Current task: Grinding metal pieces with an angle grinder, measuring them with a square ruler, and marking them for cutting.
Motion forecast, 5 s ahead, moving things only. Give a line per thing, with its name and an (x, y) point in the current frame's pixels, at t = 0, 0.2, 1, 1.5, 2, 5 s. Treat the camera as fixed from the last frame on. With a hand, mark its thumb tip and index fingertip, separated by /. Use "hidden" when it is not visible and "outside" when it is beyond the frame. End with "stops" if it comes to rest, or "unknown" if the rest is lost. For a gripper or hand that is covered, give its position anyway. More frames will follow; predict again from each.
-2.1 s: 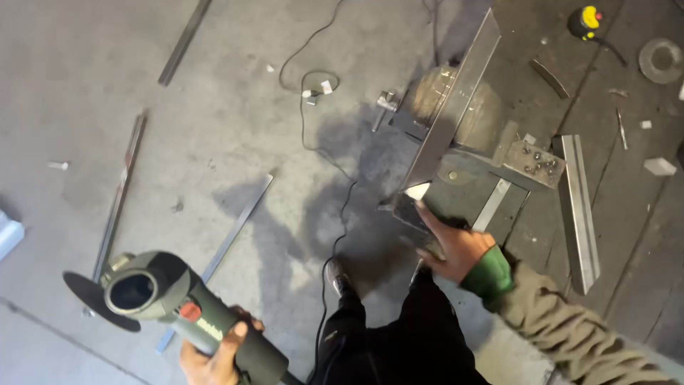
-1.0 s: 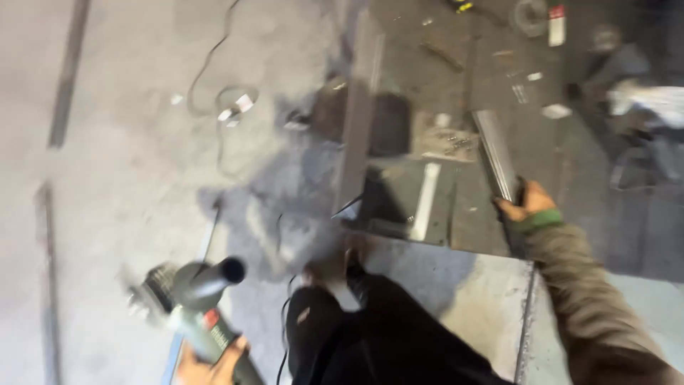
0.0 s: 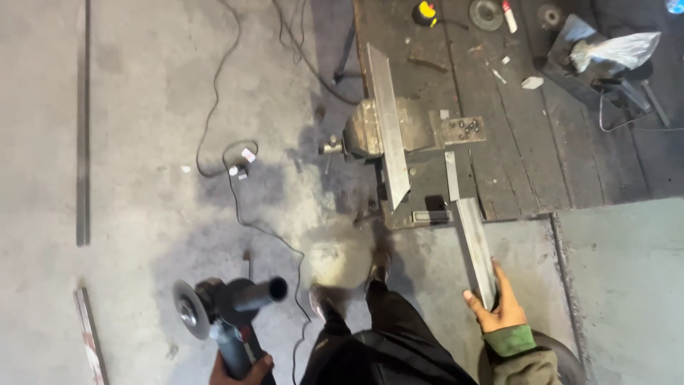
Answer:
angle grinder: (233, 329) (239, 324) (211, 246) (232, 30) (420, 30) (459, 28)
mitered rectangular steel tube: (477, 255) (418, 258) (545, 202) (527, 145) (570, 73) (648, 144)
steel vise handle: (329, 156) (329, 156) (329, 156) hidden hidden (435, 135)
left hand: (265, 360)/(243, 341) (272, 353)/(249, 332) (241, 282)/(211, 260) (245, 82)/(218, 51) (397, 45)/(396, 27) (595, 139)/(604, 134)
right hand: (468, 297)/(498, 265) (437, 306)/(440, 263) (528, 217)/(556, 204) (516, 172)/(540, 161) (419, 115)/(450, 100) (374, 185)/(387, 194)

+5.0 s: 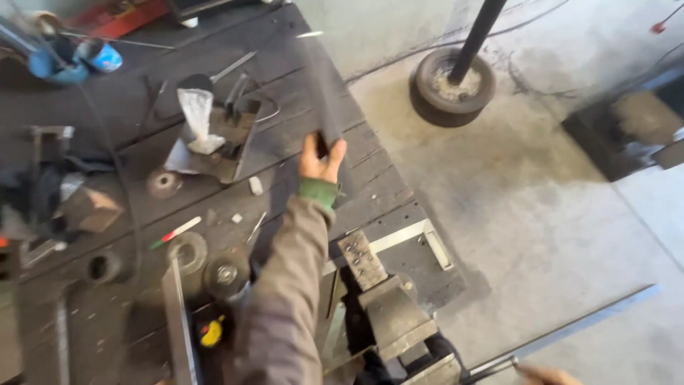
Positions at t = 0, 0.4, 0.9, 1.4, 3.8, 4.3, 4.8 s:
angle grinder: (230, 289) (230, 289) (230, 289) (230, 289) (230, 289) (239, 295) (244, 304)
mitered rectangular steel tube: (320, 94) (400, 338) (413, 367) (414, 368) (422, 358) stops
steel try square: (398, 237) (398, 237) (398, 237) (398, 237) (398, 237) (401, 232) (438, 222)
steel vise handle: (492, 370) (475, 381) outside outside outside outside outside
left hand: (346, 150)/(333, 140) (396, 380)/(385, 341) outside/(373, 367) outside/(374, 364) (220, 348)/(207, 348) (268, 321)/(261, 320) (337, 334)/(321, 316)
right hand: (516, 384)/(504, 356) (450, 318)/(438, 312) (483, 368)/(474, 348) outside/(484, 361) outside (429, 250)/(451, 220) unknown

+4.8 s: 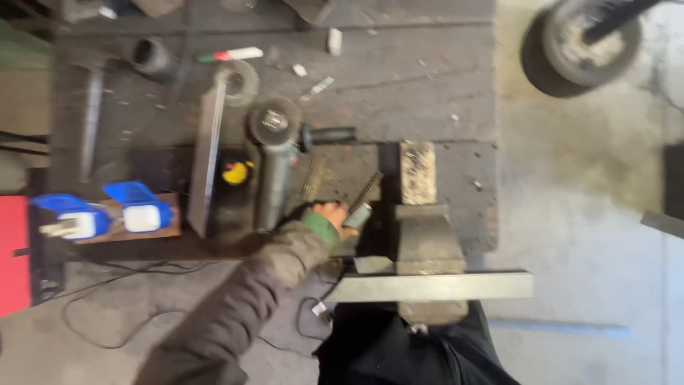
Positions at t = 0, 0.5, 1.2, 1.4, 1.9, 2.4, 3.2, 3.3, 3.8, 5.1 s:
steel try square: (519, 178) (596, 190) (620, 273) (560, 287) (344, 315) outside (349, 294) (355, 286) (347, 284) (494, 293)
flat gray scribing blade: (357, 217) (217, 335) outside (347, 349) (298, 300) outside (300, 332) (300, 325) (293, 322) outside
left hand: (352, 231)/(342, 209) (244, 333)/(223, 328) (554, 381)/(538, 377) (361, 329)/(341, 334) (318, 303)/(308, 288) (258, 380)/(239, 382) (337, 335)/(322, 345) (336, 331)/(316, 313) (328, 321)/(315, 324) outside

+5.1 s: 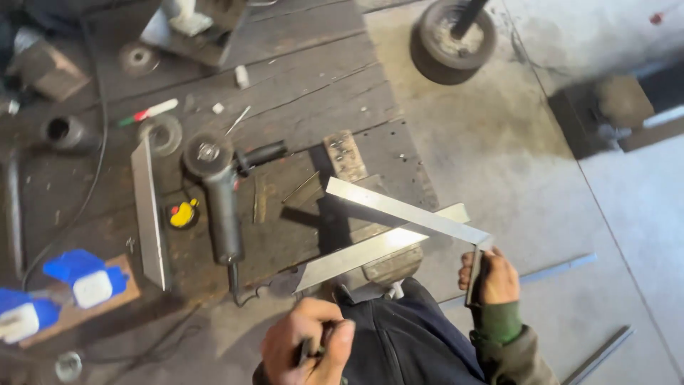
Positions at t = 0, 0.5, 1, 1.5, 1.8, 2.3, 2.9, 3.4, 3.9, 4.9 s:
steel try square: (427, 218) (417, 201) (359, 155) (461, 222) (456, 220) (455, 219) (453, 220) stops
flat gray scribing blade: (310, 348) (345, 262) (451, 196) (452, 194) (447, 193) (447, 192) (444, 191) (443, 190) (442, 190) (448, 189)
left hand: (349, 325)/(325, 343) (374, 259)/(361, 265) (451, 201)/(442, 194) (449, 199)/(456, 192) (450, 199)/(453, 195) (452, 200)/(450, 195) (450, 201)/(447, 196) (451, 199)/(446, 196) (449, 198)/(447, 197) (452, 197)/(451, 193)
right hand: (492, 254)/(479, 243) (469, 225)/(462, 228) (457, 222)/(450, 226) (458, 227)/(456, 230) stops

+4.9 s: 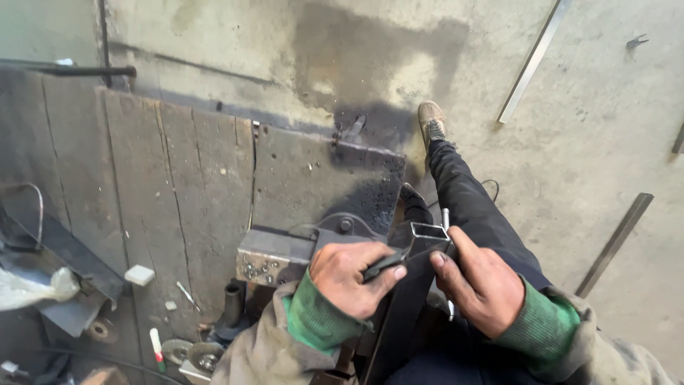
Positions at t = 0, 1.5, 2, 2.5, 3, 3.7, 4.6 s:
steel try square: (427, 249) hidden (426, 253) (431, 251) (433, 248) stops
flat gray scribing blade: (384, 265) hidden (408, 256) (402, 262) (395, 274) hidden hidden
left hand: (397, 274)/(392, 263) (419, 263)/(424, 249) (380, 282)/(383, 264) (405, 271)/(388, 267) (383, 283)/(389, 263) (410, 266)/(416, 252) (392, 271)/(398, 259)

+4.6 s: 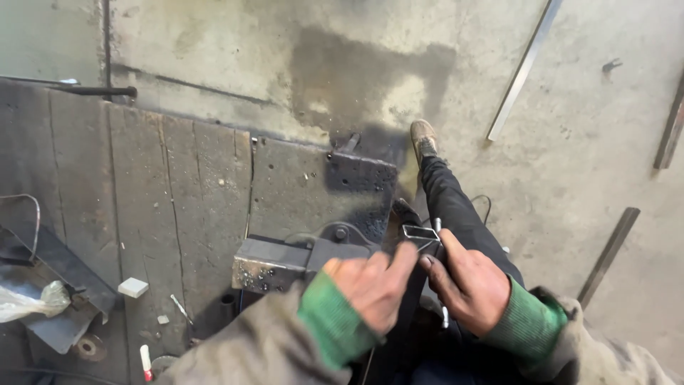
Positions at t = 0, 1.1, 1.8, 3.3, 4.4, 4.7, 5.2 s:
steel try square: (427, 246) hidden (421, 245) (428, 249) (397, 307) (607, 118) outside
flat gray scribing blade: hidden (419, 241) (408, 242) hidden (319, 310) outside outside
left hand: (386, 270)/(391, 257) (412, 255)/(419, 230) (395, 263)/(391, 239) (392, 270)/(396, 252) (317, 327)/(307, 303) outside outside
right hand: (428, 268)/(432, 236) (432, 273)/(432, 234) (426, 267)/(428, 239) (428, 268)/(433, 227) (468, 292)/(468, 286) outside outside

